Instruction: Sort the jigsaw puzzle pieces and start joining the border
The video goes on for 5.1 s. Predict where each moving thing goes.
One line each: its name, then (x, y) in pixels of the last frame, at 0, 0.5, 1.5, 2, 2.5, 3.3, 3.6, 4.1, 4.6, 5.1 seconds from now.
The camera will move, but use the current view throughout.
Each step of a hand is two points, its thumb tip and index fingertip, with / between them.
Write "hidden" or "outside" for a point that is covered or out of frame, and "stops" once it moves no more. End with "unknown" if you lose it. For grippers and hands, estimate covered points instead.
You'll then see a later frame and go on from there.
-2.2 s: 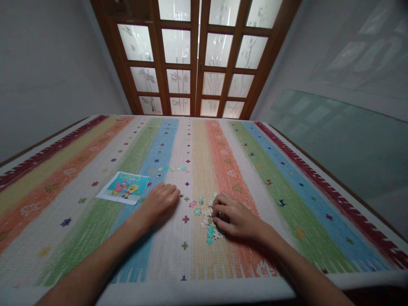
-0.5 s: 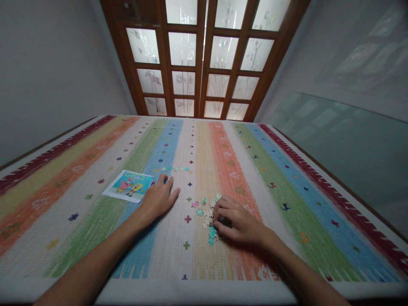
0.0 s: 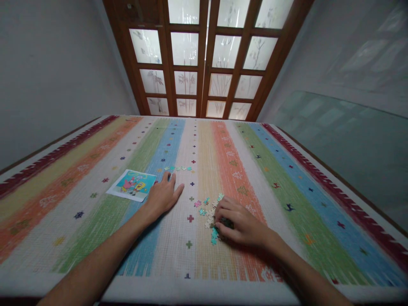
pile of loose jigsaw pieces: (212, 218) (214, 221) (212, 219) (212, 219) (212, 219) (216, 220) stops
pale multicoloured jigsaw piece: hidden hidden (179, 182) (177, 177) (177, 174) (177, 174) (177, 174) (177, 174) (177, 174) hidden
left hand: (181, 184)/(176, 177) (204, 222)/(211, 213) (176, 185)/(174, 193) (179, 187)/(177, 187) (178, 185)/(178, 180) (202, 211)/(210, 208) (207, 218)/(212, 216) (211, 220)/(211, 216) (210, 218)/(212, 219) (188, 191)/(188, 194)
right hand: (218, 223)/(218, 228) (219, 212)/(219, 217) (212, 217)/(209, 219) (213, 217)/(211, 222) (215, 215)/(213, 220) (222, 207)/(218, 210) (215, 217)/(213, 219) (219, 206)/(214, 210) (222, 200)/(217, 200) (222, 203)/(216, 202)

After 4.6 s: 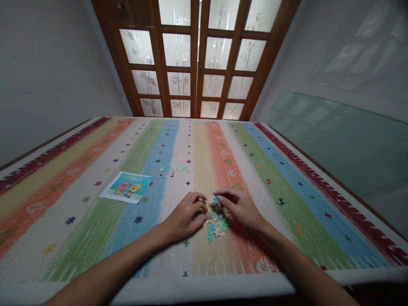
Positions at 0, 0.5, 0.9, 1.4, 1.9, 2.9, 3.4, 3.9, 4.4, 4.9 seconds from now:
pale green jigsaw piece: hidden (175, 185) (176, 180) (177, 174) stops
left hand: (206, 216)/(208, 216) (183, 191)/(184, 194) (191, 196)/(187, 184) (188, 190)/(182, 179) (188, 189)/(186, 183) (198, 214)/(200, 213) (203, 223)/(203, 220) (203, 217)/(201, 221) (206, 225)/(206, 229) (206, 219)/(209, 219)
right hand: (217, 198)/(212, 198) (217, 200)/(211, 200) (216, 202)/(210, 203) (218, 202)/(211, 204) (223, 205)/(218, 210) (216, 208)/(209, 200) (216, 205)/(214, 204) (217, 202)/(217, 205) (217, 200)/(214, 203) (226, 191)/(221, 193)

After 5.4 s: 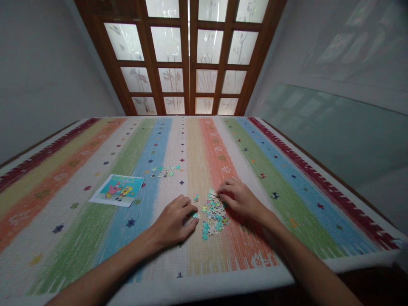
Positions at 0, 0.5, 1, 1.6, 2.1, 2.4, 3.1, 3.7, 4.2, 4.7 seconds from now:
turquoise jigsaw piece: hidden hidden (200, 223) (176, 185) (181, 183) (181, 182) (179, 172) (179, 172) (180, 173) hidden
left hand: (196, 218)/(198, 216) (187, 221)/(195, 218) (196, 221)/(199, 225) (174, 193)/(177, 194) (177, 195)/(181, 192) (178, 193)/(182, 189) (185, 191)/(181, 178) (185, 190)/(182, 178) (188, 193)/(184, 179) (188, 210)/(198, 204)
right hand: (222, 195)/(217, 199) (218, 204)/(214, 208) (218, 200)/(213, 205) (217, 199)/(214, 204) (216, 199)/(214, 203) (216, 199)/(214, 203) (215, 201)/(213, 204) (214, 201)/(212, 205) (213, 204)/(209, 207) (209, 241)/(203, 236)

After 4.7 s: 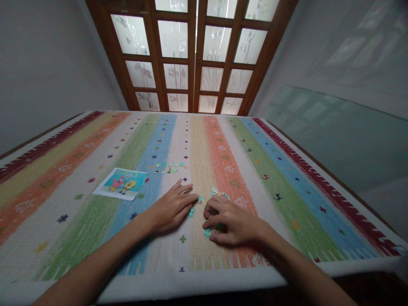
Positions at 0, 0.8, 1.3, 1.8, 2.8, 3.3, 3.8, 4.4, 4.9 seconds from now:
turquoise jigsaw piece: hidden (203, 212) (189, 189) (177, 184) (176, 171) stops
left hand: (191, 206)/(202, 201) (203, 217)/(203, 213) (189, 193)/(188, 193) (180, 186)/(176, 192) (186, 185)/(185, 179) (206, 232)/(202, 229) (210, 233)/(209, 230) (205, 231)/(206, 236) (204, 233)/(207, 237)
right hand: (211, 238)/(205, 233) (208, 216)/(205, 215) (210, 207)/(205, 195) (210, 210)/(203, 203) (219, 219)/(209, 221) (216, 232)/(217, 229) (214, 216)/(217, 219) (216, 211)/(213, 218) (225, 202)/(213, 203)

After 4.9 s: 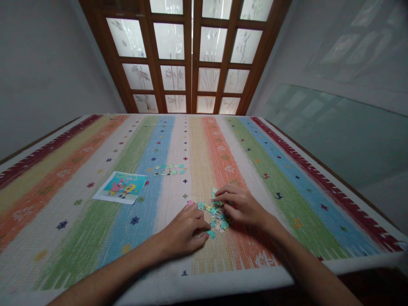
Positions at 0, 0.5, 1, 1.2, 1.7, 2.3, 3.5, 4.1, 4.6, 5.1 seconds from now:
teal jigsaw piece: (211, 234) (201, 224) (155, 181) stops
left hand: (206, 235)/(208, 238) (198, 223)/(200, 226) (157, 184)/(155, 188) (156, 184)/(155, 187) (153, 183)/(151, 186) (190, 203)/(188, 202) (196, 216)/(195, 214) (195, 208)/(199, 204) (203, 211)/(204, 211) (203, 214)/(202, 215)
right hand: (225, 202)/(214, 204) (223, 203)/(215, 208) (221, 205)/(214, 210) (221, 205)/(214, 210) (228, 196)/(224, 203) (218, 196)/(213, 195) (221, 199)/(216, 197) (221, 194)/(222, 197) (211, 206)/(215, 211) (208, 209)/(212, 213)

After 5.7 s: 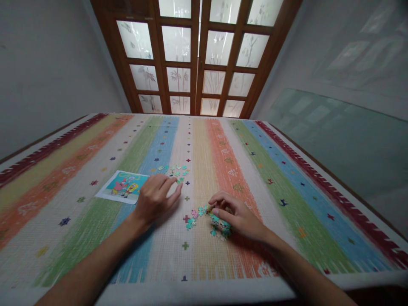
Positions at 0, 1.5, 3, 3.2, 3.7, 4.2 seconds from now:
left hand: (179, 184)/(177, 184) (163, 183)/(159, 189) (183, 190)/(174, 205) (185, 192)/(176, 206) (185, 193)/(176, 208) (186, 196)/(175, 209)
right hand: (211, 212)/(209, 208) (230, 193)/(224, 194) (227, 198)/(223, 197) (227, 198)/(227, 200) (227, 196)/(231, 198) (230, 196)/(233, 199)

